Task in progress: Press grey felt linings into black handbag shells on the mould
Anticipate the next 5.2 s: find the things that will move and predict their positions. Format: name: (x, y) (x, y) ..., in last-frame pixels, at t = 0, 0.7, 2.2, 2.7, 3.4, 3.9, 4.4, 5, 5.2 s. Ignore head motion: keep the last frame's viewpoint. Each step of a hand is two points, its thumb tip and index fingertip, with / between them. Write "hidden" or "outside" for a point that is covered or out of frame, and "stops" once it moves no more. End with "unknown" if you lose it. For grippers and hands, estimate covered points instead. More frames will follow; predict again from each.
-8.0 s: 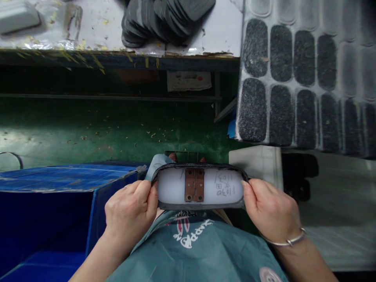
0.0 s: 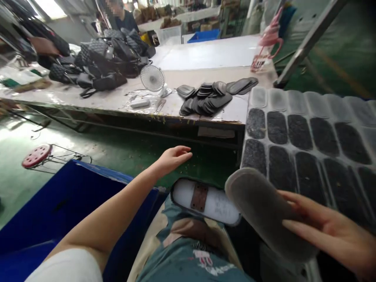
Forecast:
grey felt lining: (270, 213) (218, 213) (212, 211) (210, 202) (207, 200) (201, 196) (212, 201) (209, 200) (208, 201)
black handbag shell: (206, 201) (206, 201) (185, 183) (184, 183) (187, 181) (193, 179) (206, 184) (221, 190) (226, 192)
left hand: (196, 155)/(193, 151) (164, 217)/(172, 208) (170, 193)/(176, 189) (171, 196)/(175, 188) (170, 193)/(175, 188) (177, 197)/(180, 175) (204, 223)/(218, 181) (202, 213)/(222, 193) (203, 214)/(221, 196)
right hand: (279, 226)/(264, 196) (221, 218)/(231, 188) (212, 201)/(204, 188) (209, 191)/(206, 187) (206, 190)/(204, 181) (203, 190)/(204, 179) (204, 185)/(204, 182) (230, 203)/(231, 179) (230, 200)/(230, 184)

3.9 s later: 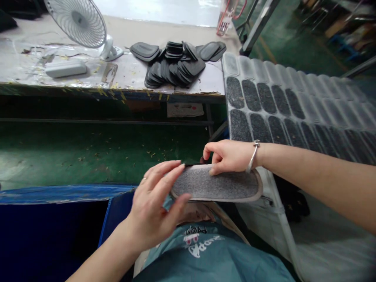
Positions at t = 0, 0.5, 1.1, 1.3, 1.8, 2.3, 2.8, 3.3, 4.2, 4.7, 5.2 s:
grey felt lining: (216, 183) (230, 185) (226, 185) (221, 185) (219, 184) (217, 181) (216, 181) (220, 180) (223, 184) (212, 184) (211, 186)
black handbag shell: (194, 165) (208, 166) (221, 168) (225, 168) (225, 167) (220, 164) (215, 163) (226, 164) (216, 169) (210, 169) (209, 171)
left hand: (187, 197)/(186, 167) (228, 212)/(237, 160) (222, 203)/(237, 172) (221, 202)/(232, 175) (221, 199)/(226, 174) (218, 198)/(224, 172) (218, 199)/(225, 172) (225, 200)/(228, 174) (218, 186)/(222, 185) (189, 208)/(200, 194) (187, 213)/(197, 190)
right hand: (211, 175)/(206, 162) (214, 170)/(211, 165) (235, 177)/(228, 154) (233, 176)/(227, 160) (236, 171)/(227, 163) (231, 164)/(228, 164) (221, 161)/(220, 163) (239, 161)/(233, 156) (248, 203)/(241, 197) (256, 190)/(254, 181) (237, 186)/(239, 160)

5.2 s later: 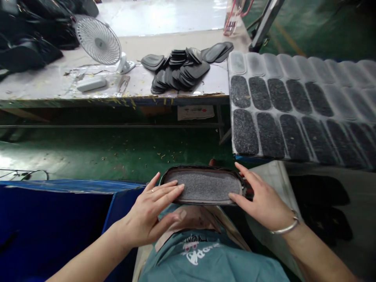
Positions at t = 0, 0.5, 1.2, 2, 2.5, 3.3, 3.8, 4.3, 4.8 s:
left hand: (174, 213)/(185, 191) (189, 218)/(199, 196) (181, 203)/(189, 191) (162, 180)/(166, 175) (165, 180)/(167, 177) unknown
right hand: (234, 191)/(238, 164) (234, 193)/(241, 164) (235, 191)/(239, 173) (232, 189)/(237, 167) (234, 189)/(237, 169) (257, 182)/(243, 174) (245, 183)/(234, 174) (241, 183)/(232, 174) (242, 188)/(235, 183)

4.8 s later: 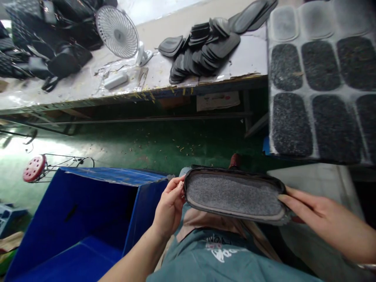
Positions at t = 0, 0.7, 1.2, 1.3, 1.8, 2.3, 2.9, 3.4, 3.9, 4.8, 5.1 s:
grey felt lining: (233, 196) (227, 194) (225, 195) (226, 194) (224, 192) (226, 194) (224, 192) (230, 194) (231, 195) (227, 193) (227, 194)
black handbag shell: (234, 175) (227, 175) (224, 174) (226, 174) (224, 173) (226, 174) (224, 174) (231, 175) (232, 175) (228, 174) (228, 175)
right hand: (280, 198)/(268, 189) (279, 195)/(267, 183) (282, 193)/(267, 183) (285, 193)/(267, 184) (279, 198)/(267, 183) (287, 198)/(270, 183) (284, 196)/(267, 189) (275, 195)/(277, 206) (279, 196)/(271, 196) (274, 200)/(264, 192) (273, 201)/(264, 195)

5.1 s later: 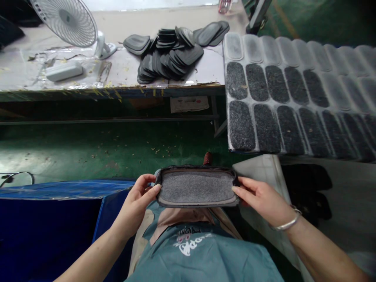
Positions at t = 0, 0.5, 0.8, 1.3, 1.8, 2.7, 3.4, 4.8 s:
grey felt lining: (197, 189) (198, 188) (197, 189) (197, 188) (199, 189) (199, 188) (199, 191) (210, 188)
black handbag shell: (197, 172) (197, 171) (197, 170) (198, 169) (199, 170) (196, 169) (192, 170) (211, 170)
left hand: (159, 186)/(158, 180) (160, 182)/(159, 179) (164, 173)/(168, 155) (178, 168)/(194, 169) (179, 175)/(195, 170) (178, 174)/(191, 169) (181, 182)/(194, 170) (190, 184)/(205, 168)
right hand: (232, 189)/(227, 185) (233, 187)/(225, 184) (239, 177)/(233, 157) (219, 170)/(204, 168) (222, 171)/(205, 168) (221, 170)/(203, 169) (212, 176)/(194, 171) (231, 174)/(217, 168)

